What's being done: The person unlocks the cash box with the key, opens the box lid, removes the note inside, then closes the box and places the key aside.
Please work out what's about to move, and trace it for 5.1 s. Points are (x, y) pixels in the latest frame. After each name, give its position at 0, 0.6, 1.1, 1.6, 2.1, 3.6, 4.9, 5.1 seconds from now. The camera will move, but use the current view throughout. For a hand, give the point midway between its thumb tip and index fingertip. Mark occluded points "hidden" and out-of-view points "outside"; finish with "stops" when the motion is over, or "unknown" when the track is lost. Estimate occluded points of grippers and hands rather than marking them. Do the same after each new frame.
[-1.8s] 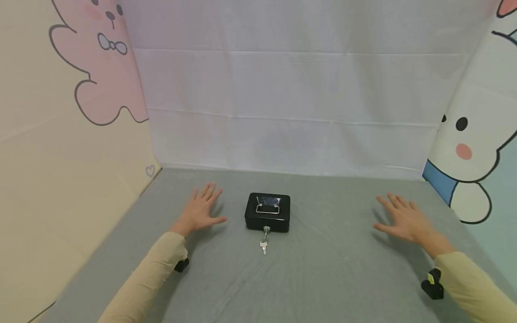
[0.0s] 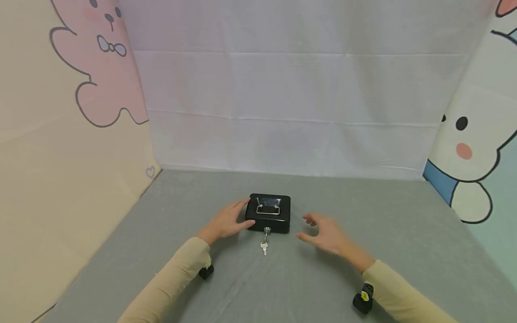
right hand: (298, 227) (274, 241) (265, 239) (265, 237) (266, 238) (266, 238) (293, 227) (293, 218)

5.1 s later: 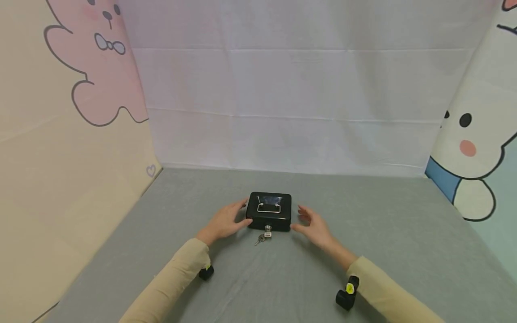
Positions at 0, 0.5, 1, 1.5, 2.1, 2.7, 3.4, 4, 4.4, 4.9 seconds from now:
left hand: (248, 209) (249, 209) (249, 211) (249, 210) (247, 202) (247, 199) (247, 195) (250, 193) stops
right hand: (293, 216) (287, 214) (288, 215) (288, 214) (287, 207) (288, 201) (288, 198) (288, 196) (287, 195) (287, 192)

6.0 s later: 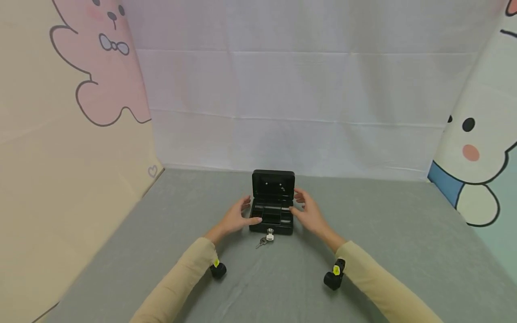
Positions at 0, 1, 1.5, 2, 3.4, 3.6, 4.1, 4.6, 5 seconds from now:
black coin tray: (271, 215) (271, 215) (271, 215) (272, 212) (332, 207) (338, 207) (343, 206) stops
left hand: (255, 207) (257, 216) stops
right hand: (290, 198) (270, 215) (270, 215) (270, 211) (333, 210) (338, 210) stops

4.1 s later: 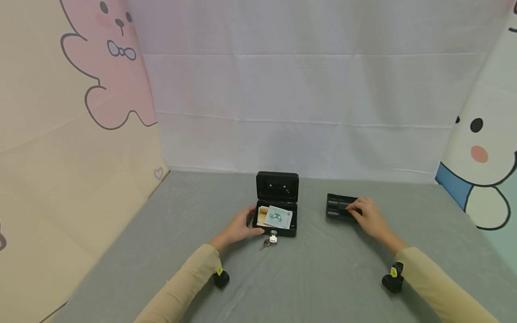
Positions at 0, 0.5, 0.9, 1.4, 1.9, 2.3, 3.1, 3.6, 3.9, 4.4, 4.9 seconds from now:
folded pale green banknote: (279, 217) (279, 217) (279, 217) (279, 217) (279, 217) (279, 217) (274, 218) (275, 218) (279, 218) (281, 216) (295, 210)
right hand: (346, 211) (346, 212) (346, 212) (333, 206) (292, 208) (274, 211) (271, 216) (274, 213) (276, 210) (276, 203) (290, 196)

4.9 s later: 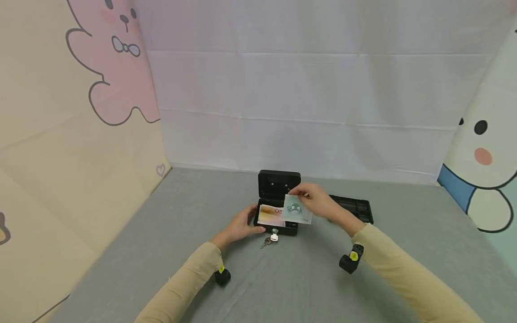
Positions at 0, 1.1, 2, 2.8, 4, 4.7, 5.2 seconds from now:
folded pale green banknote: (297, 209) (332, 236) (326, 241) (320, 240) stops
right hand: (292, 195) (326, 222) (319, 229) (320, 223) (275, 211) (269, 215) (269, 216)

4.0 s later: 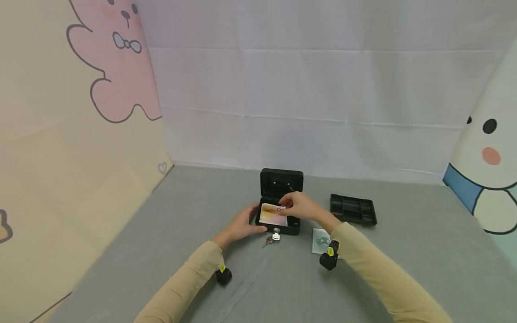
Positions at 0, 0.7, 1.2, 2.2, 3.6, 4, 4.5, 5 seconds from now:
folded orange-pink banknote: (273, 214) (269, 214) (271, 215) (275, 215) (300, 208) (321, 215) (349, 228) (361, 241)
right hand: (277, 210) (271, 214) (271, 215) (276, 206) (299, 197) (320, 204) (348, 215) (358, 229)

